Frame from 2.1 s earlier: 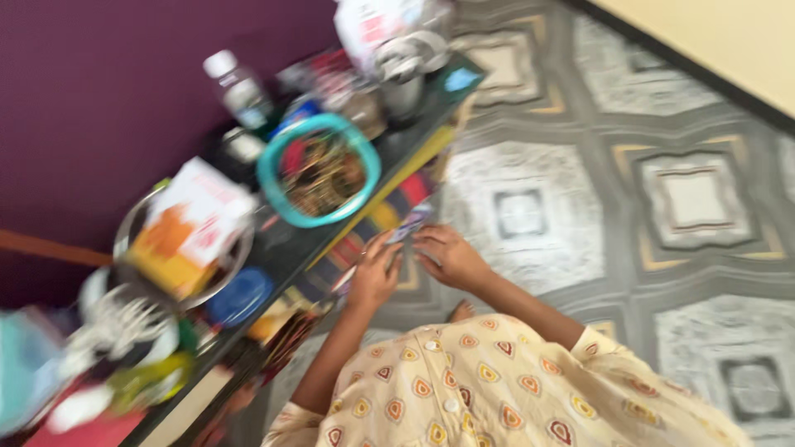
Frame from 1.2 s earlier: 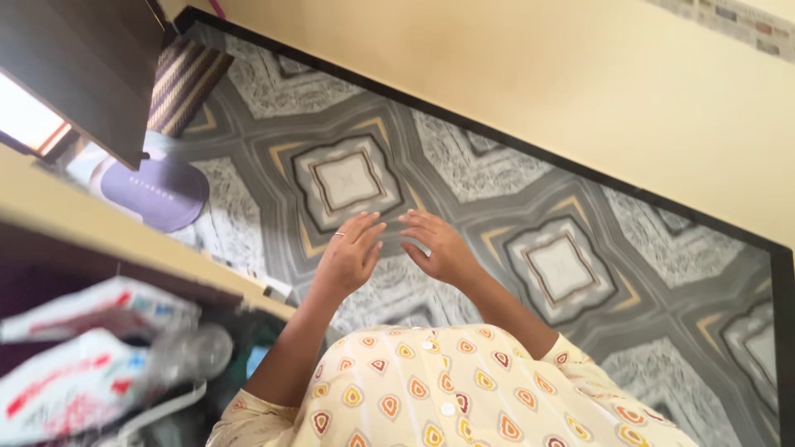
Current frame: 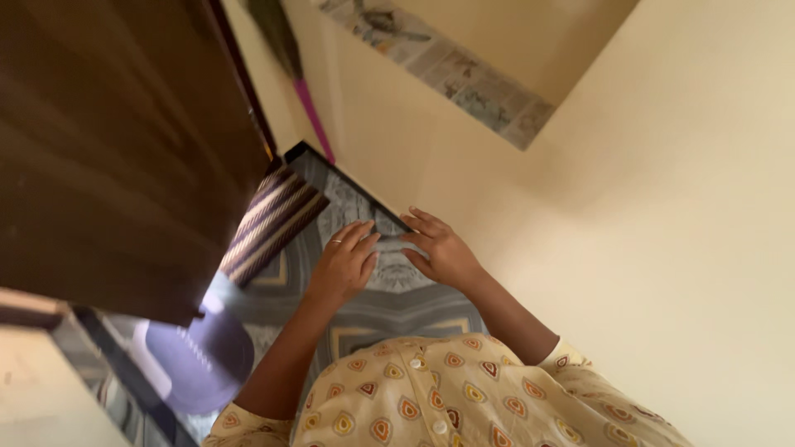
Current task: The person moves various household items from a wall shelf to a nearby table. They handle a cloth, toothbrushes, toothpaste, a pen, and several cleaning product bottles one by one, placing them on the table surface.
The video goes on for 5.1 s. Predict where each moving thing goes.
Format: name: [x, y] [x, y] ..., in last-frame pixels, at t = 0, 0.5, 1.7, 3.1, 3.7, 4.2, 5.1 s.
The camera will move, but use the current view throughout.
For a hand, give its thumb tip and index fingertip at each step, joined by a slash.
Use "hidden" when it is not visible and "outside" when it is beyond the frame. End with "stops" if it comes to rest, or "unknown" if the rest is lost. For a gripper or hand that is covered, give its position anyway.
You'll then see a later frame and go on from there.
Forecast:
blue toilet cleaner bottle with red cap: hidden hidden outside [486, 91] [538, 306] outside outside
left hand: [377, 254]/[375, 235] [396, 81]/[400, 70] outside [448, 95]/[473, 98] [499, 284]/[522, 301] outside outside
right hand: [405, 253]/[404, 239] [423, 80]/[424, 67] outside [451, 112]/[484, 118] [494, 288]/[521, 319] outside outside

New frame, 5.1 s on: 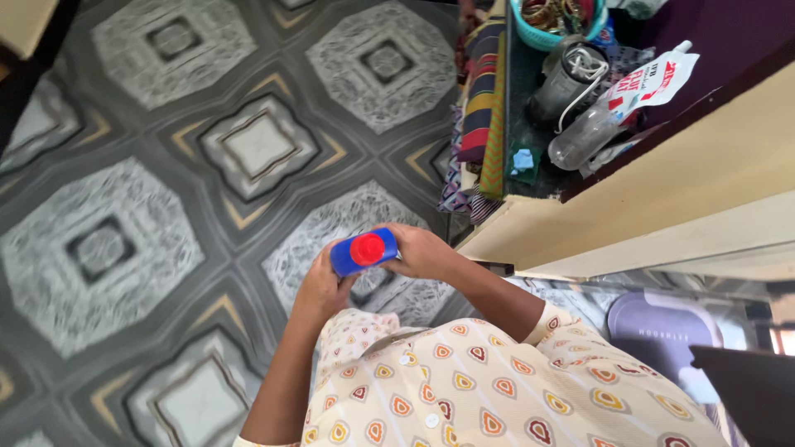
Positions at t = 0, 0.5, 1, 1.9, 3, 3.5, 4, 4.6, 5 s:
blue toilet cleaner bottle with red cap: [365, 252] [365, 72] outside outside outside outside hidden hidden hidden
left hand: [363, 271]/[344, 241] [356, 90]/[354, 65] [409, 7]/outside outside outside [478, 35]/[490, 41] [519, 192]/[527, 202] outside outside
right hand: [379, 267]/[375, 233] [370, 92]/[384, 66] [423, 7]/outside outside outside [472, 39]/[481, 36] [491, 195]/[502, 200] outside outside

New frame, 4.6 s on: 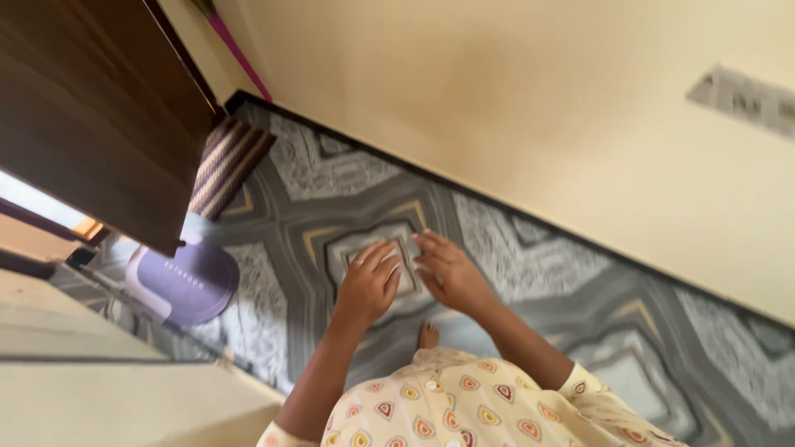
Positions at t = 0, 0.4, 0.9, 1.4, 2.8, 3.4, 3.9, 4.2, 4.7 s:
pink Dettol refill pouch: hidden hidden hidden hidden outside outside outside outside [412, 80]
left hand: [399, 269]/[398, 254] [349, 141]/[344, 133] [270, 15]/[267, 7] outside outside outside outside outside [411, 73]/[414, 78]
right hand: [418, 270]/[415, 258] [355, 126]/[350, 117] outside outside outside outside outside [308, 17]/[313, 12] [379, 92]/[386, 90]

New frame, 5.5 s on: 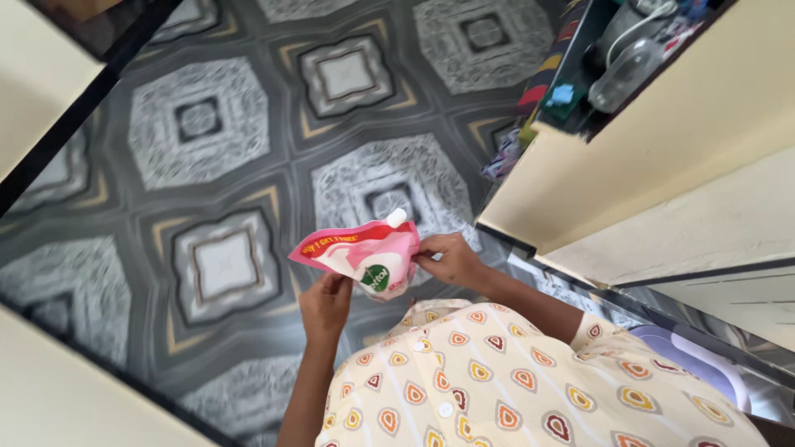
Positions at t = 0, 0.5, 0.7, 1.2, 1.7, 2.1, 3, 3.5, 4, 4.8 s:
pink Dettol refill pouch: [366, 257] outside outside outside outside outside outside outside outside outside
left hand: [350, 278]/[347, 273] [338, 70]/[337, 69] outside outside outside outside outside outside outside outside
right hand: [418, 261]/[416, 255] [392, 86]/[394, 80] [402, 21]/[403, 14] outside outside outside outside outside outside outside

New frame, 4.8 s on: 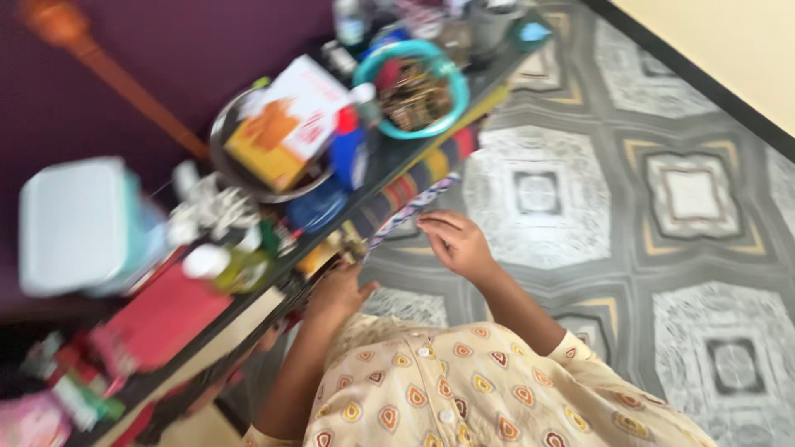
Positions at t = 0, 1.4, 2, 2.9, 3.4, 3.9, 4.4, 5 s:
left hand: [375, 284]/[357, 269] outside outside outside outside outside outside outside
right hand: [428, 231]/[420, 225] outside outside outside outside outside outside outside

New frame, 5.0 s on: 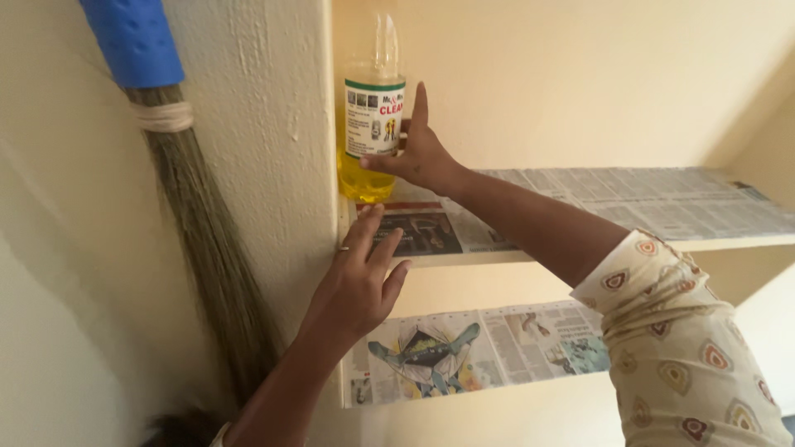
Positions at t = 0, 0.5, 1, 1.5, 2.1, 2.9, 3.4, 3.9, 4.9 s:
clear bottle of yellow cleaner with pink cap: [371, 109] [441, 141] [706, 345] outside outside outside hidden hidden hidden
left hand: [406, 265]/[393, 231] [417, 309]/[418, 288] [550, 385]/[561, 355] outside outside outside unknown
right hand: [365, 161]/[423, 87] [424, 192]/[474, 112] [623, 403]/[705, 328] outside outside unknown

